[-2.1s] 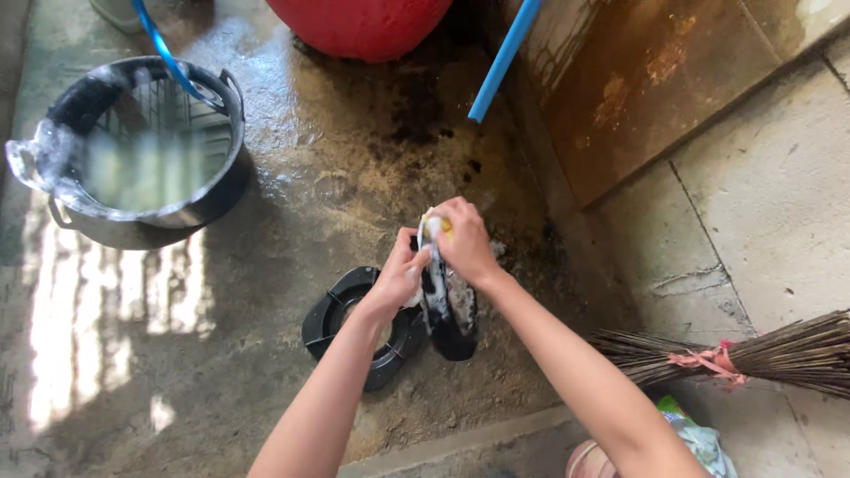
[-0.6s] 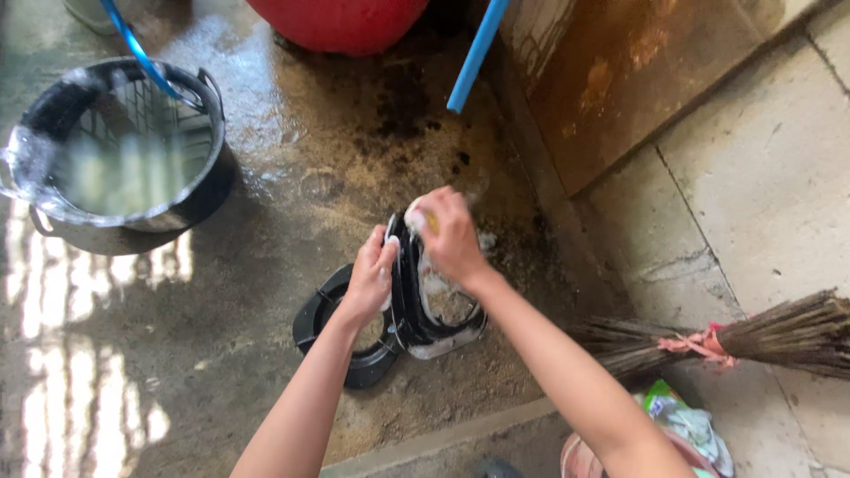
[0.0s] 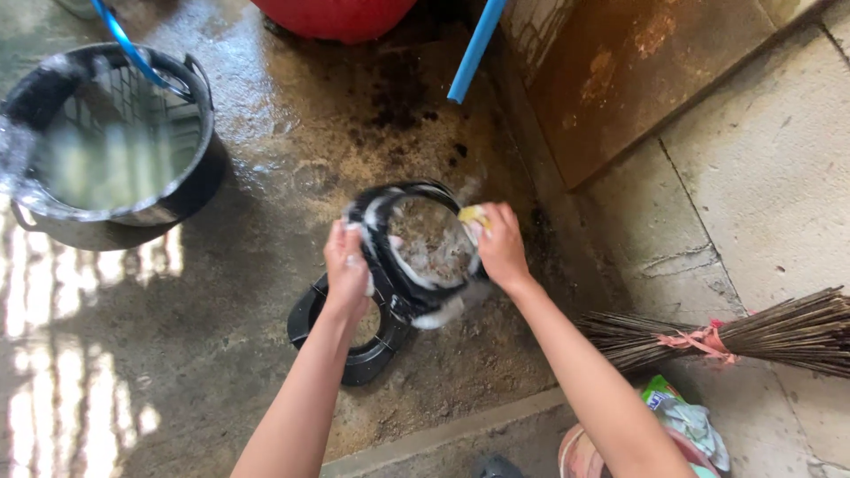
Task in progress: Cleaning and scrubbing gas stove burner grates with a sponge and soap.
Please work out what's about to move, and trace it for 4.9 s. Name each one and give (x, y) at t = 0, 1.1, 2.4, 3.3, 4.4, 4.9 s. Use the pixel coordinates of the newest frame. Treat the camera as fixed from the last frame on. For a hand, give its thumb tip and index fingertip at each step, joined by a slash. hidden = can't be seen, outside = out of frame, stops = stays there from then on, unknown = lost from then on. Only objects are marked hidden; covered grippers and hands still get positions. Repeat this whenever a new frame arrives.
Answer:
black stove burner grate: (417, 250) (452, 278) (465, 276) (483, 299) stops
black stove burner grate: (348, 325) (348, 325) (352, 311) (363, 308) (430, 270) (445, 263)
yellow sponge: (473, 220) (513, 285) (538, 295) (473, 267) (438, 258) (412, 240)
left hand: (361, 224)/(373, 218) (482, 316)/(474, 277) (338, 339)/(321, 345) (356, 328)/(355, 321) (397, 256)/(398, 261) (399, 247)/(409, 245)
right hand: (473, 229)/(475, 215) (504, 268)/(503, 262) (514, 285)/(532, 279) (466, 273)/(477, 264) (413, 270)/(427, 243) (413, 251)/(413, 229)

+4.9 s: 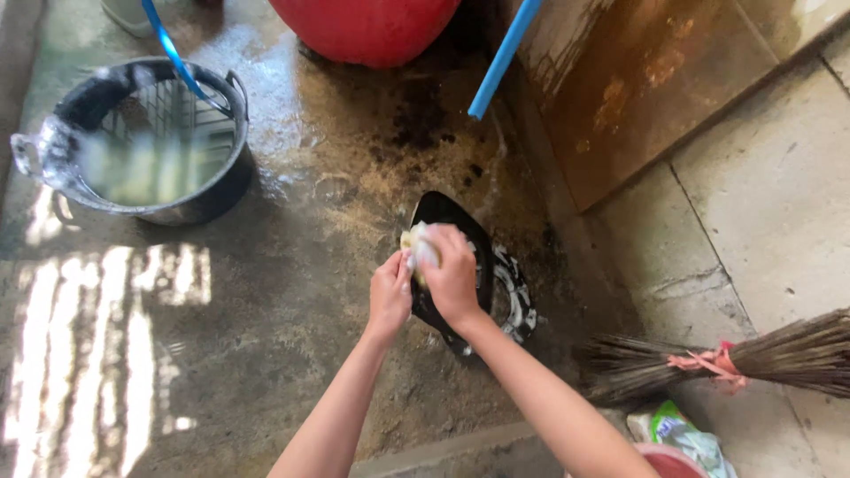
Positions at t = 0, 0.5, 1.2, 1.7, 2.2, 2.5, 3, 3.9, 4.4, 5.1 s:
black stove burner grate: (450, 266) (457, 280) (441, 267) (420, 252) (435, 247) (456, 257) (442, 260) (445, 266) (432, 244) (424, 242)
yellow sponge: (418, 248) (455, 204) (475, 212) (413, 285) (495, 224) (440, 195) (524, 255) (449, 279) (452, 253) (435, 267)
left hand: (405, 255)/(415, 255) (414, 260)/(427, 269) (380, 251)/(396, 252) (358, 253)/(379, 254) (366, 251)/(388, 246) (387, 250)/(411, 257) (362, 261)/(383, 262) (394, 250)/(410, 244) (397, 239)/(404, 225) (391, 253)/(403, 240)
right hand: (419, 259)/(420, 238) (456, 212)/(451, 204) (482, 223)/(474, 205) (433, 295)/(423, 280) (496, 233)/(498, 221) (448, 207)/(441, 198) (529, 229)/(520, 227) (437, 300)/(438, 280) (454, 266)/(456, 246) (449, 272)/(445, 266)

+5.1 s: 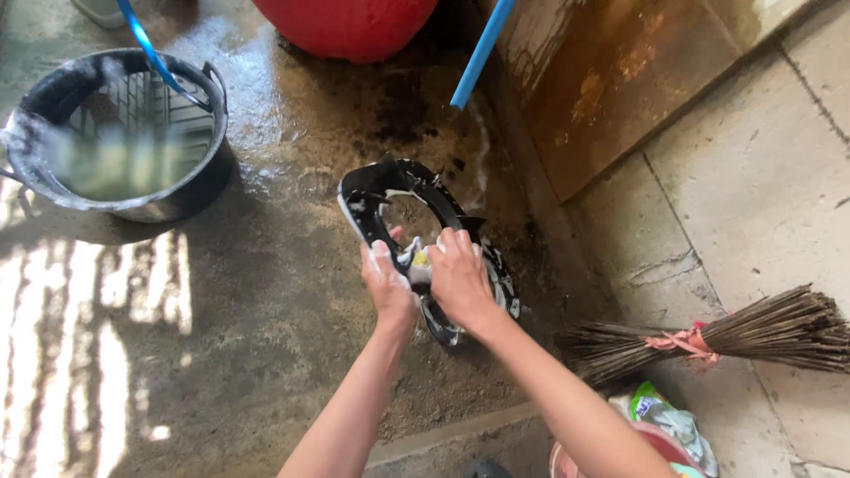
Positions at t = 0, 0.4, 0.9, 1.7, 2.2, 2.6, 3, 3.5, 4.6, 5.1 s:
black stove burner grate: (412, 232) (411, 226) (407, 224) (409, 234) (399, 239) (419, 248) (407, 230) (405, 232) (401, 237) (418, 254)
yellow sponge: (424, 259) (434, 256) (459, 277) (449, 267) (499, 258) (495, 240) (491, 240) (437, 265) (506, 239) (468, 244)
left hand: (379, 245)/(391, 233) (373, 243)/(380, 224) (355, 243)/(363, 223) (366, 240)/(381, 224) (336, 242)/(349, 229) (337, 237)/(377, 230) (348, 263)/(378, 246) (346, 258)/(387, 255) (333, 248)/(370, 256) (365, 255)/(395, 270)
right hand: (437, 263)/(433, 258) (435, 276)/(434, 262) (470, 289)/(471, 275) (476, 280)/(459, 271) (506, 267)/(506, 255) (477, 239)/(460, 240) (477, 241)/(480, 235) (453, 273)/(437, 256) (521, 258)/(512, 238) (486, 259)/(473, 256)

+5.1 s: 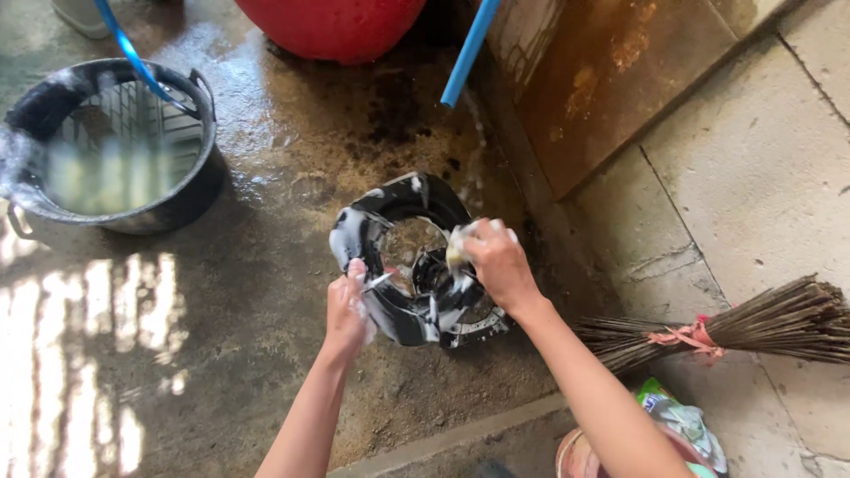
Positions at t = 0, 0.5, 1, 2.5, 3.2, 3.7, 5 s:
black stove burner grate: (409, 258) (430, 288) (430, 273) (431, 292) (419, 246) (392, 247) (410, 261)
yellow sponge: (460, 246) (477, 207) (449, 227) (418, 264) (370, 194) (490, 192) (389, 218)
left hand: (356, 262)/(387, 275) (365, 275)/(397, 292) (378, 274)/(397, 294) (384, 277)/(402, 270) (383, 246)/(391, 229) (319, 215)/(344, 211) (391, 248)/(402, 248)
right hand: (478, 260)/(465, 257) (483, 213)/(485, 195) (456, 232)/(454, 221) (432, 262)/(425, 247) (385, 207)/(381, 192) (493, 165)/(488, 164) (396, 216)/(398, 207)

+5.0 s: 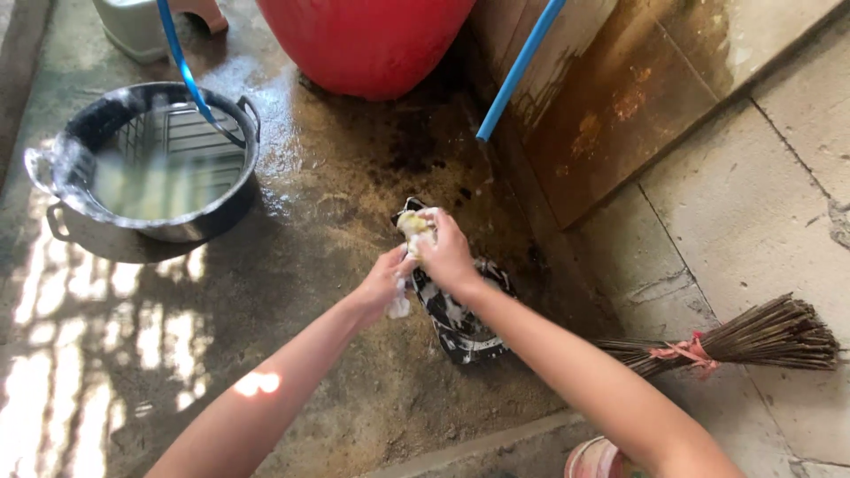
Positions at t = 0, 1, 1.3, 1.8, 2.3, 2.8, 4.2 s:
black stove burner grate: (432, 270) (393, 252) (391, 251) (412, 279) (421, 287) (403, 274) (396, 286)
yellow sponge: (416, 230) (397, 242) (398, 281) (459, 261) (416, 231) (454, 284) (495, 304)
left hand: (415, 257)/(425, 258) (392, 245)/(406, 254) (377, 240)/(382, 243) (374, 263)/(389, 270) (390, 269)/(404, 279) (362, 253)/(375, 263) (391, 269)/(388, 279)
right hand: (422, 228)/(424, 220) (406, 260)/(406, 241) (413, 305)/(401, 284) (459, 267)/(461, 262) (418, 240)/(424, 230) (450, 289)/(457, 285) (501, 286)/(492, 281)

